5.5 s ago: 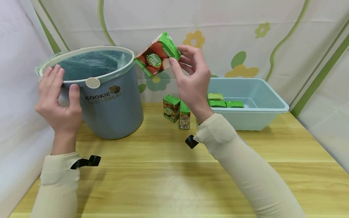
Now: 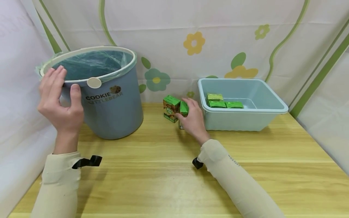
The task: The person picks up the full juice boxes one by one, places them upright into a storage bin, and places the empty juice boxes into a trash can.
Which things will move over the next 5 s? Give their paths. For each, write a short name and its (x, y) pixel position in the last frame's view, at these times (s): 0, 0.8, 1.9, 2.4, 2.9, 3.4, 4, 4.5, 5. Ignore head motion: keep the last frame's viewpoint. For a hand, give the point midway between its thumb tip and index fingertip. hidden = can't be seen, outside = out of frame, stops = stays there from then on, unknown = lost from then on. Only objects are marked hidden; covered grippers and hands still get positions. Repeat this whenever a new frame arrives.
brown and green juice box: (184, 114) (174, 116) (155, 92) (152, 68) (141, 50) (131, 48) (120, 48) (111, 54) hidden
right hand: (179, 106) (171, 107) (157, 82) (161, 59) (150, 44) (141, 44) (130, 49) (120, 56) unknown

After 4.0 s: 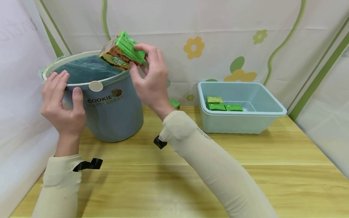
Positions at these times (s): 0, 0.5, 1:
brown and green juice box: (122, 53) (113, 58) hidden
right hand: (131, 53) (122, 60) unknown

